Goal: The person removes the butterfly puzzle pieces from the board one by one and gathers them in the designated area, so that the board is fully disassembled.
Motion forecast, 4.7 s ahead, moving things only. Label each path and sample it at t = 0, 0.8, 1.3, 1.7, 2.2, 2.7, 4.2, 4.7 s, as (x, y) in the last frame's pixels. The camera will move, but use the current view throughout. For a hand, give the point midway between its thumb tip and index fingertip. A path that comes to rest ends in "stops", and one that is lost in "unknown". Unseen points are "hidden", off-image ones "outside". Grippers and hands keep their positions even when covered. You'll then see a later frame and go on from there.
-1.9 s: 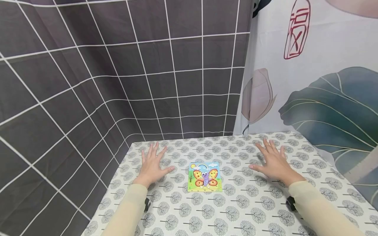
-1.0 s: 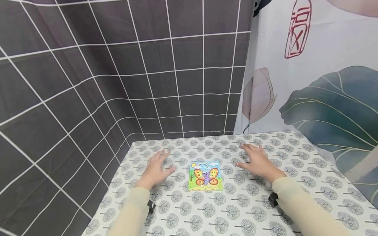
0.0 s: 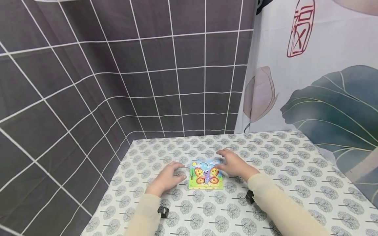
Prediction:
left hand: (187, 171) (196, 179) stops
right hand: (218, 160) (206, 166) (204, 168) (202, 167) (200, 166) (201, 167) (202, 163) (204, 162)

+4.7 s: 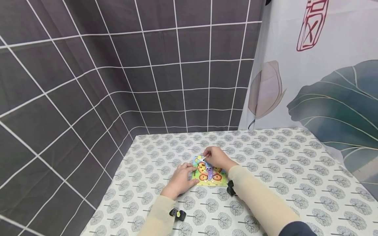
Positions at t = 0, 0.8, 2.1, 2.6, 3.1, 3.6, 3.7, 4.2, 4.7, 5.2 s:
puzzle piece with yellow sun: (201, 160) (218, 157) (232, 161) stops
left hand: (200, 175) (201, 175) (201, 175) (200, 176) (201, 175) (205, 176) (207, 178) (210, 180) stops
right hand: (207, 159) (223, 156) (238, 160) (239, 160) (239, 160) (239, 159) (239, 159) (237, 158) (228, 159) (219, 162)

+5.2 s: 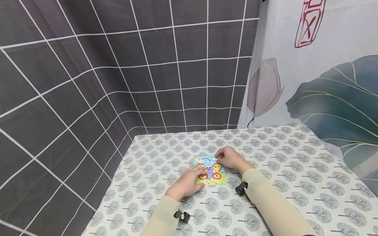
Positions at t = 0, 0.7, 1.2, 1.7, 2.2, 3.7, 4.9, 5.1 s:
blue puzzle piece with butterfly antennae: (209, 161) (209, 161) (208, 161) (208, 161) (208, 160) (214, 159) (232, 158) (234, 158)
right hand: (219, 161) (215, 162) (214, 163) (214, 163) (215, 162) (222, 160) (240, 159) (243, 159)

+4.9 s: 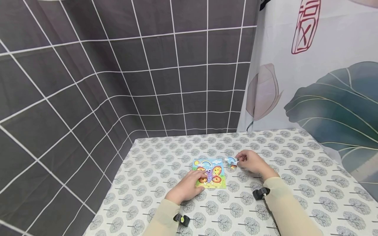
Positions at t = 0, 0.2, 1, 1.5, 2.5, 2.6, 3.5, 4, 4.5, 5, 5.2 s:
blue puzzle piece with butterfly antennae: (232, 161) (234, 161) (243, 163) (244, 163) (242, 163) (242, 163) hidden hidden hidden hidden hidden
left hand: (208, 182) (208, 183) (208, 183) (209, 183) (210, 182) (213, 183) (217, 182) stops
right hand: (240, 162) (243, 162) (251, 164) (252, 164) (250, 163) (248, 164) (232, 167) (223, 166) stops

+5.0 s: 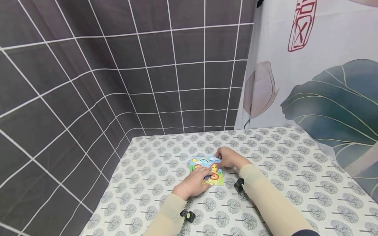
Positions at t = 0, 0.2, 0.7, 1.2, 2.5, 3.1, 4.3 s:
puzzle piece with white cloud: (216, 162) (215, 162) (214, 162) (214, 161) (218, 161) (225, 161) (251, 159)
right hand: (219, 164) (219, 163) (219, 163) (219, 163) (224, 162) (231, 161) (257, 159)

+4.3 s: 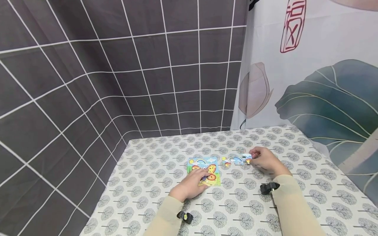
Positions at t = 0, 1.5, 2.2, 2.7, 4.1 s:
left hand: (212, 181) (212, 180) (208, 181) (199, 183) (196, 184)
right hand: (253, 159) (259, 161) (246, 158) (228, 163) (199, 172)

